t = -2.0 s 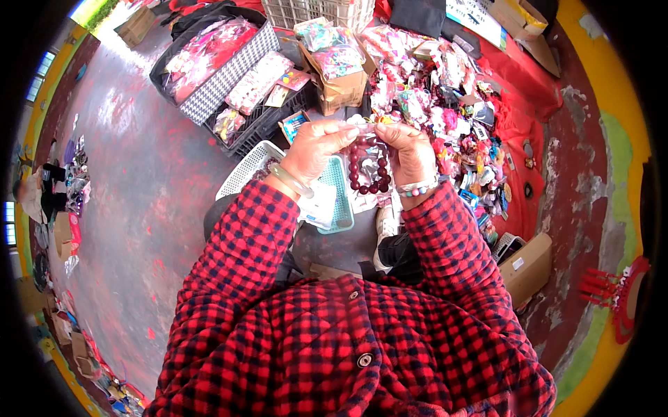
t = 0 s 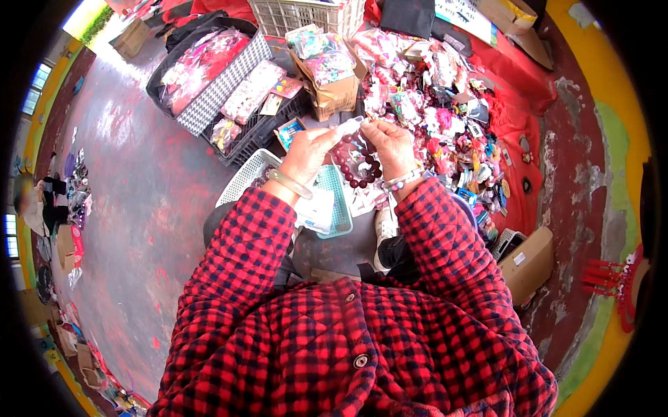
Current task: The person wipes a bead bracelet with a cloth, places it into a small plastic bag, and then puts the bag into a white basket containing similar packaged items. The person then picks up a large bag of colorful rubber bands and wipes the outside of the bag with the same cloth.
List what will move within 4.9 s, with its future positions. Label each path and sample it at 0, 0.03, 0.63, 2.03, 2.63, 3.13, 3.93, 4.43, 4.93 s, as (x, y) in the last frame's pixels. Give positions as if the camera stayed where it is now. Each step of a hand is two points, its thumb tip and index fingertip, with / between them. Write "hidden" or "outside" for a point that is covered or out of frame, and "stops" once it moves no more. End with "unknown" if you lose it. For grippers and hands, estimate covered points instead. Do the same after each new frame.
dark red bead bracelet in clear bag: (357, 161) (355, 160) (349, 140) (354, 164) (346, 165) (345, 173) stops
left hand: (338, 129)/(347, 134) (333, 127)/(343, 131) (321, 119)/(335, 122) (340, 148)/(346, 142) (344, 149)/(347, 144) (340, 149)/(342, 147) (343, 152)/(343, 152) (337, 149)/(344, 146) (341, 146)/(345, 146)
right hand: (370, 123)/(363, 132) (375, 119)/(366, 130) (368, 126)/(361, 126) (356, 147)/(352, 136) (357, 149)/(357, 142) (354, 148)/(351, 147) (361, 154)/(354, 152) (363, 148)/(354, 145) (353, 146)/(353, 146)

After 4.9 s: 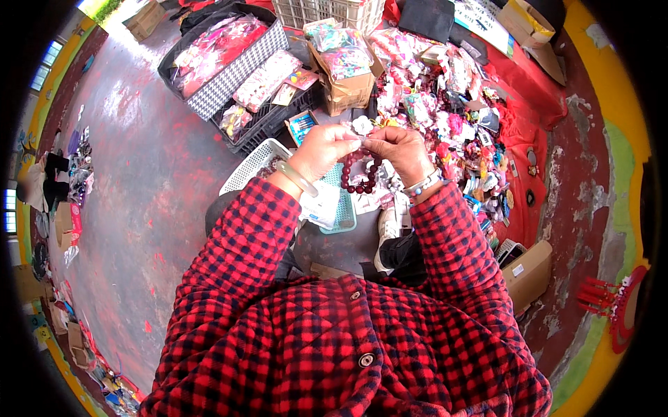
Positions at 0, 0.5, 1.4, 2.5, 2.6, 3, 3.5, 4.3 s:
dark red bead bracelet in clear bag: (360, 170) (365, 172) (204, 184) (249, 201) (250, 201) (245, 201) (248, 201) (249, 205)
left hand: (356, 142)/(360, 143) (356, 140)/(359, 143) (183, 191)/(185, 186) (240, 196)/(239, 193) (242, 199)/(239, 195) (256, 207)/(247, 199) (249, 204)/(246, 199) (270, 207)/(269, 209)
right hand: (368, 143)/(368, 144) (375, 131)/(374, 140) (401, 181)/(394, 185) (379, 190)/(376, 195) stops

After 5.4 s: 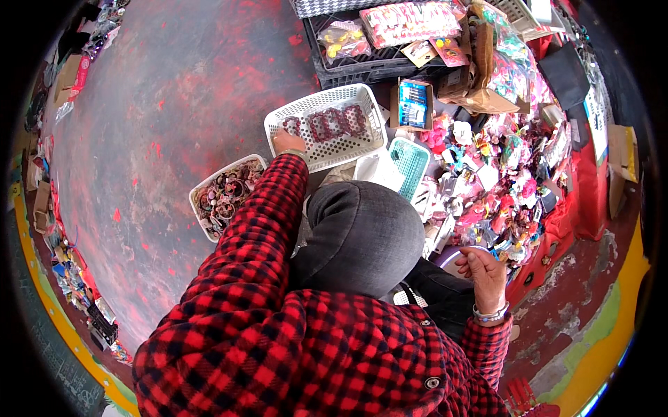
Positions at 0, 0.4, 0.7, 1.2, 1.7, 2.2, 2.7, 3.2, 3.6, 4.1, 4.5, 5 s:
left hand: (291, 138)/(279, 130) (291, 135)/(287, 134) (293, 146)/(289, 148) (296, 148)/(288, 141) (323, 145)/(330, 128) (317, 149)/(318, 131) (308, 145)/(308, 128) (310, 148)/(310, 141) (311, 145)/(302, 140) (315, 135)/(305, 131) (304, 143)/(301, 135) (330, 139)/(338, 122)

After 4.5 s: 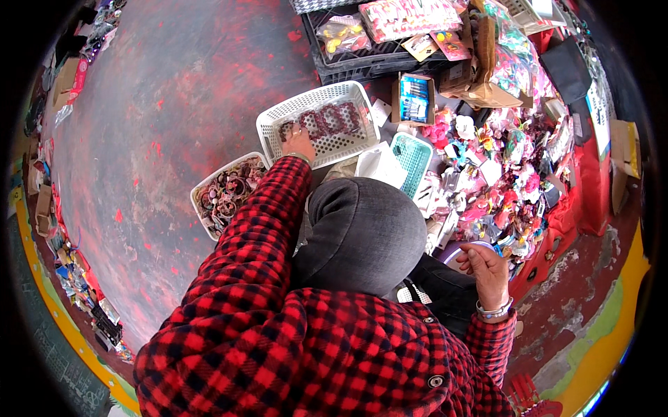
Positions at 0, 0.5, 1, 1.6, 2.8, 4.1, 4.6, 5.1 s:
left hand: (304, 140)/(301, 131) (331, 134)/(339, 118) (331, 137)/(335, 116) (319, 138)/(322, 119) (325, 133)/(328, 119) (320, 133)/(320, 116) stops

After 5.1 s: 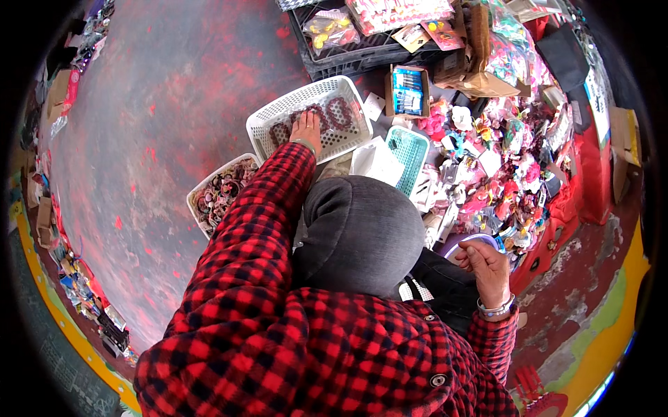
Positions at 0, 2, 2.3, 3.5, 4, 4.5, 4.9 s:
left hand: (314, 133)/(314, 116) (338, 132)/(336, 116) (335, 132)/(334, 113) (305, 137)/(313, 114) (300, 155)/(298, 154) (300, 152)/(296, 153) (293, 146)/(291, 147)

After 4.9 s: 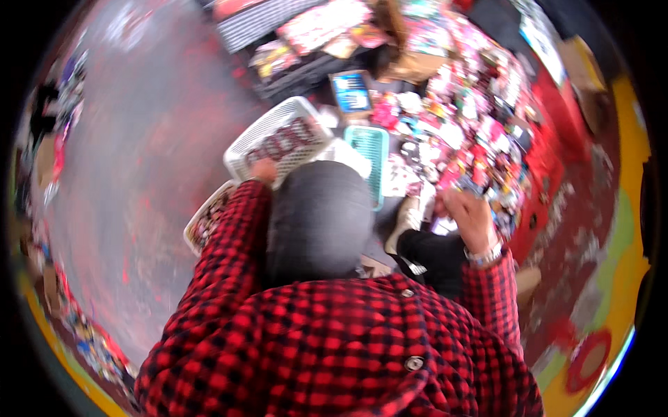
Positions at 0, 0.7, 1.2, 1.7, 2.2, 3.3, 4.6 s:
bag of colorful rubber bands: (459, 89) (459, 89) (459, 89) (459, 89) (459, 89) (459, 89) (428, 114)
left hand: (266, 171)/(265, 172) (414, 123)/(396, 150) (420, 147)/(409, 165) (428, 145)/(420, 161) (426, 147)/(420, 162) (425, 137)/(418, 149) (422, 140)/(416, 153)
right hand: (449, 193)/(441, 200) (500, 250)/(493, 250) (464, 181)/(469, 175) (405, 170)/(409, 160) (450, 167)/(457, 166) (456, 147)/(455, 141) (436, 127)/(433, 119)

